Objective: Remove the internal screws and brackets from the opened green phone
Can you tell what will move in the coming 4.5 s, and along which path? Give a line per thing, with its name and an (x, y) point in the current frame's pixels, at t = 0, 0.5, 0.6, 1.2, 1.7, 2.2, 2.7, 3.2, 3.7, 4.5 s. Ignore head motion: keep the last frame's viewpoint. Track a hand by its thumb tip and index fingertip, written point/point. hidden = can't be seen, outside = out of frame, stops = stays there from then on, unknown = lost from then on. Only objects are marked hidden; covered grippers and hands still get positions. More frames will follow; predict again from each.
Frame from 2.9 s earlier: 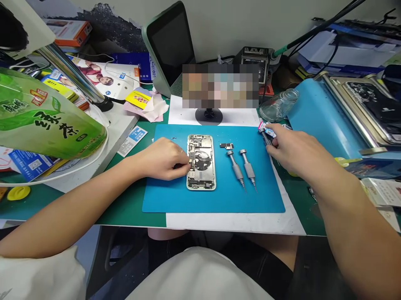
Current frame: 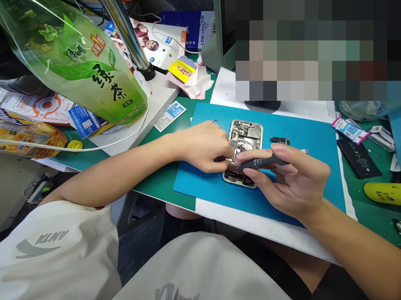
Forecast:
dark gray precision screwdriver: (258, 163) (257, 165) (257, 165) (248, 172) (250, 168) (251, 165) (250, 167) (251, 164) (270, 156) (283, 145)
left hand: (227, 162)/(214, 160) (228, 162)/(213, 160) (228, 162)/(213, 160) (228, 163)/(213, 160) (226, 161)/(212, 160) (226, 160)/(211, 160) (226, 159)/(212, 159) (226, 160)/(212, 159) (225, 161)/(212, 159) (230, 163)/(226, 161)
right hand: (250, 172)/(253, 148) (250, 185)/(248, 161) (252, 188)/(248, 162) (249, 205)/(242, 178) (250, 175)/(253, 155) (246, 174)/(259, 150) (245, 174)/(258, 150) (244, 173)/(261, 146) (253, 166)/(286, 136) (272, 146)/(301, 113)

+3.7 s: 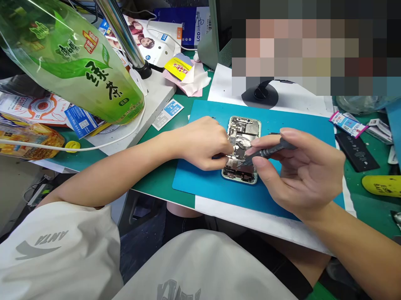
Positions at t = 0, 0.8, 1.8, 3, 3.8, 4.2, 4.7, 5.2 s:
dark gray precision screwdriver: (268, 151) (281, 139) (262, 147) (293, 132) (270, 146) (266, 145) (275, 146) (271, 152)
left hand: (224, 157)/(211, 156) (229, 160)/(225, 157) (229, 158)/(219, 157) (221, 136)/(221, 144) (223, 142)/(219, 149) (225, 142)/(219, 149) (223, 150)/(222, 154) (224, 157)/(225, 158)
right hand: (251, 162)/(283, 129) (270, 141)/(298, 106) (250, 157)/(271, 126) (284, 128)/(311, 99) (259, 153)/(273, 122) (254, 154)/(273, 133) (258, 154)/(280, 125) (256, 154)/(279, 130)

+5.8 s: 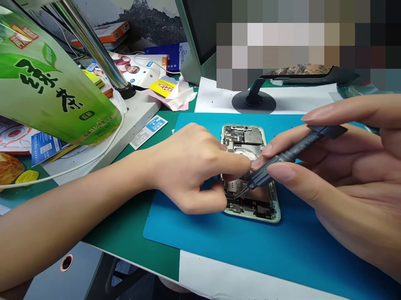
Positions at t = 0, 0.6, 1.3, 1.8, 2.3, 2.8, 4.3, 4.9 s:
dark gray precision screwdriver: (287, 156) (351, 143) (352, 133) (353, 127) (354, 126) (294, 148) (297, 148) (289, 147)
left hand: (214, 183)/(221, 187) (244, 188)/(246, 187) (237, 126)/(228, 133) (208, 114)/(208, 117) (212, 109)/(211, 118) (227, 172)/(240, 179) (246, 188)/(232, 184) (253, 177)/(238, 174)

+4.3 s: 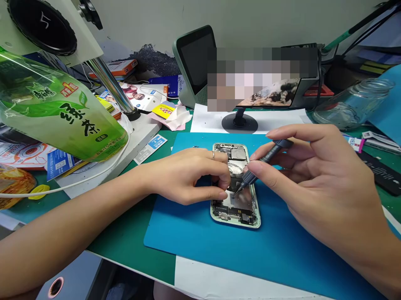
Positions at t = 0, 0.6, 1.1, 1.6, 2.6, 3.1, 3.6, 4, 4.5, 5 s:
dark gray precision screwdriver: (261, 165) (256, 164) (268, 162) (267, 163) hidden hidden (284, 198) (284, 159) (306, 142) hidden
left hand: (228, 197)/(218, 194) (232, 188)/(222, 186) (206, 127)/(203, 135) (199, 128)/(196, 134) (205, 126)/(203, 134) (206, 129)/(203, 137) (201, 122)/(201, 129) (220, 159)/(218, 168) (199, 218)/(185, 233) (220, 222)/(206, 218)
right hand: (250, 161)/(265, 135) (246, 161)/(263, 136) (284, 163)/(308, 123) (254, 158)/(273, 130) unknown

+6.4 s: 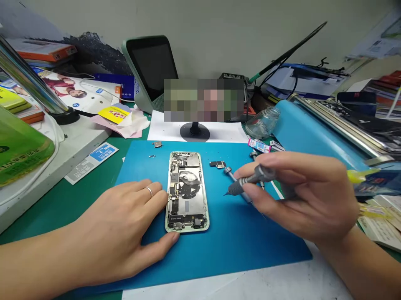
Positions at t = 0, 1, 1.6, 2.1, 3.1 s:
silver-gray precision screwdriver: (246, 182) (221, 173) (183, 195) (170, 203) hidden
right hand: (245, 182)/(250, 160) (223, 180)/(230, 133) (192, 206)/(183, 161) (187, 210)/(167, 170) unknown

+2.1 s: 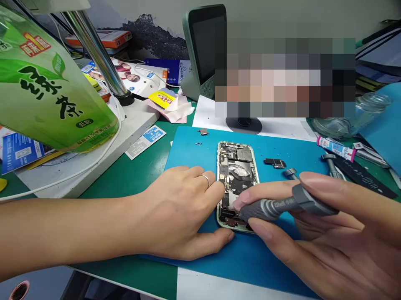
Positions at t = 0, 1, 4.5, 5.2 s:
silver-gray precision screwdriver: (273, 208) hidden (305, 208) (303, 197)
left hand: (231, 223)/(210, 206) (233, 223)/(209, 212) (237, 214)/(229, 217) (230, 197)/(224, 200)

